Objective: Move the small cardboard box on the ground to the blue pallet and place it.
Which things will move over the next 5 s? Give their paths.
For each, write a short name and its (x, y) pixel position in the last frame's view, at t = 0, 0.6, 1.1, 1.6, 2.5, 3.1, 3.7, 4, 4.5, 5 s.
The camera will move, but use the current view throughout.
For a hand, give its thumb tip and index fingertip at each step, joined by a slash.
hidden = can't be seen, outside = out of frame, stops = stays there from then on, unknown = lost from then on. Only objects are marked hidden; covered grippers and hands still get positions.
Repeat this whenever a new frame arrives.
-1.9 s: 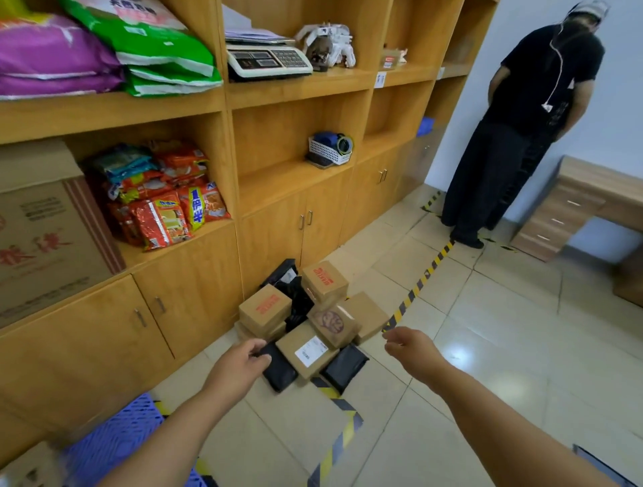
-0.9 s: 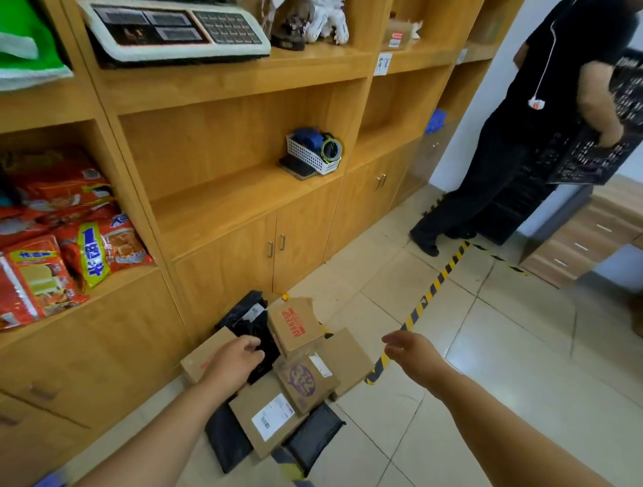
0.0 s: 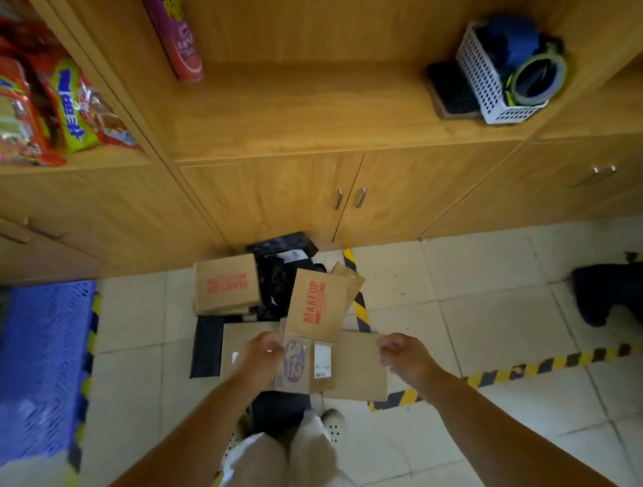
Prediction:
small MAKEUP cardboard box: (318, 304) (315, 307) (309, 299) (312, 251) (280, 208) (238, 218) (221, 407) outside outside outside
left hand: (279, 345)/(282, 338) (292, 314)/(284, 302) (289, 309)/(283, 298) (276, 244)/(273, 229) (93, 219)/(120, 165) outside unknown
right hand: (380, 354)/(375, 356) (335, 318)/(343, 308) (328, 308)/(324, 299) (343, 246)/(359, 239) (363, 183)/(300, 216) (280, 233)/(295, 239) outside/(293, 485) outside unknown

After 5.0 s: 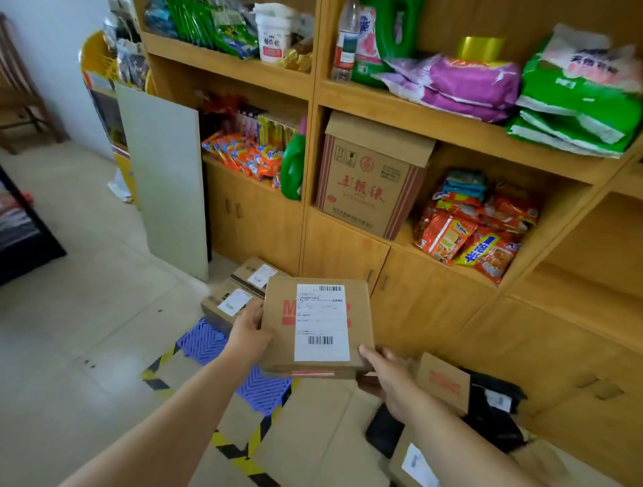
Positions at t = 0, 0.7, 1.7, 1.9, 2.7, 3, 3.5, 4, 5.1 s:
small MAKEUP cardboard box: (318, 326) (307, 273) (305, 320) (303, 322) (304, 315) (304, 314) (303, 312) stops
left hand: (270, 331)/(280, 307) (272, 256)/(278, 244) (282, 299)/(288, 292) (279, 310)/(289, 298) (278, 298)/(278, 281) (275, 300)/(276, 283) (274, 300)/(276, 283) (256, 296)/(259, 283) (272, 304)/(276, 288)
right hand: (358, 350)/(358, 354) (329, 265)/(330, 268) (306, 318)/(309, 321) (303, 324)/(307, 326) (292, 318)/(311, 310) (292, 317)/(303, 307) (291, 316)/(302, 305) (286, 318)/(305, 309) (295, 321)/(312, 309)

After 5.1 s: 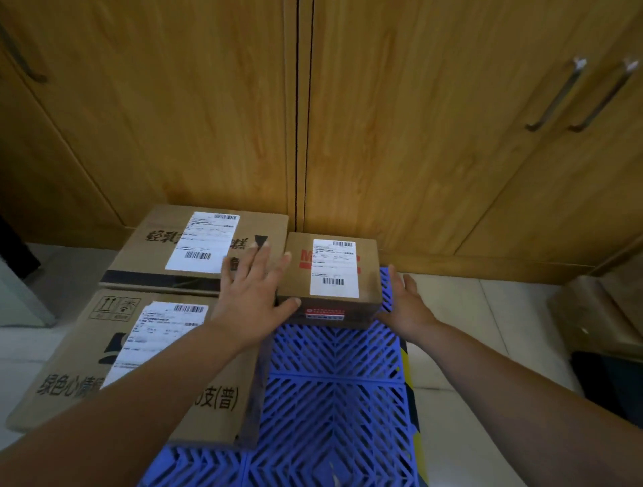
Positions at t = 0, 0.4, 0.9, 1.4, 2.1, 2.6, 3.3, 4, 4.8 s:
MAKEUP cardboard box with red sticker: (628, 291) (628, 291) (628, 291) (628, 291) (628, 291) outside outside outside hidden
left hand: (300, 295)/(287, 244) (387, 247)/(388, 190) outside unknown
right hand: (370, 311)/(393, 263) (462, 301)/(468, 242) outside unknown

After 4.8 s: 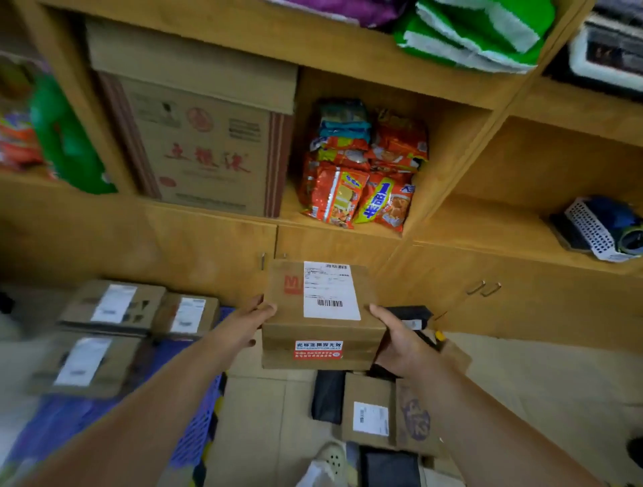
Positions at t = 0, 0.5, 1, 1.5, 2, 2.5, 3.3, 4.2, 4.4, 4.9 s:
MAKEUP cardboard box with red sticker: (321, 313) (172, 346) (144, 328) (135, 355) (167, 373) (174, 364) (177, 362) stops
left hand: (273, 301)/(267, 293) (75, 354)/(86, 336) (56, 324)/(68, 310) (60, 349)/(78, 331) (119, 379)/(126, 361) (124, 382)/(143, 363) (78, 330)/(66, 319) (78, 325)/(72, 322) (79, 324)/(70, 323) (101, 394)/(117, 355)
right hand: (364, 307)/(353, 313) (186, 335)/(208, 338) (156, 311)/(162, 325) (150, 351)/(156, 355) (181, 376)/(187, 374) (187, 373)/(199, 365) (183, 364)/(200, 359) (188, 341)/(201, 328) (188, 341)/(201, 329) (186, 358)/(211, 349)

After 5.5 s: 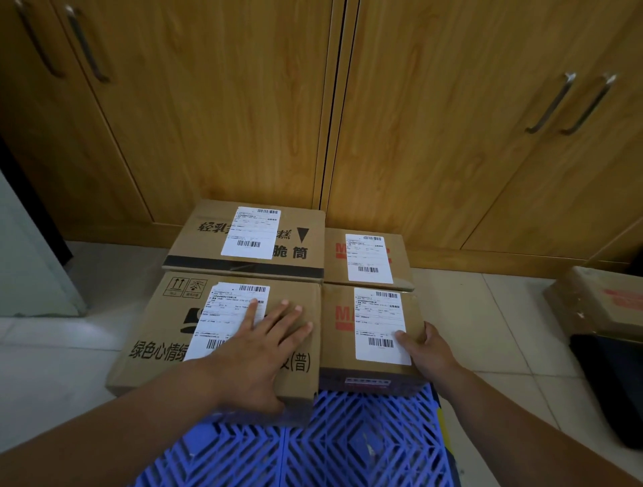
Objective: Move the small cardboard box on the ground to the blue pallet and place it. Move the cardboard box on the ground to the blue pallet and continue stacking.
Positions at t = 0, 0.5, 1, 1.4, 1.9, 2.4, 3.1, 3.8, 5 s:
MAKEUP cardboard box with white note: (600, 303) (600, 303) (600, 303) (600, 303) (600, 303) (600, 303) (600, 303) (600, 303) (641, 294)
left hand: (293, 405)/(313, 314) (294, 410)/(312, 318) (346, 365)/(347, 302) (355, 371)/(369, 300) (366, 372)/(369, 300) (547, 232)/(530, 201) outside outside outside
right hand: (394, 331)/(412, 323) (391, 326)/(421, 317) (360, 308)/(375, 266) (370, 285)/(367, 263) (377, 286)/(374, 265) outside/(618, 241) unknown

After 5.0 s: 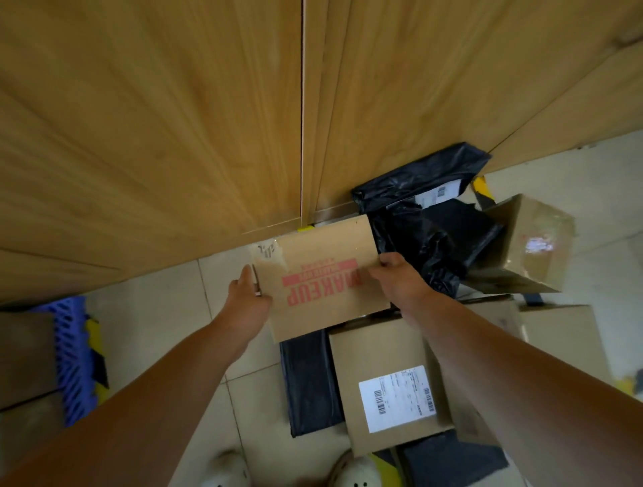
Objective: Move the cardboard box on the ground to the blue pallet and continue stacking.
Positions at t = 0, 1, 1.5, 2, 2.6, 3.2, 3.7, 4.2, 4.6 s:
MAKEUP cardboard box with white note: (320, 278) hidden hidden hidden hidden hidden hidden hidden outside

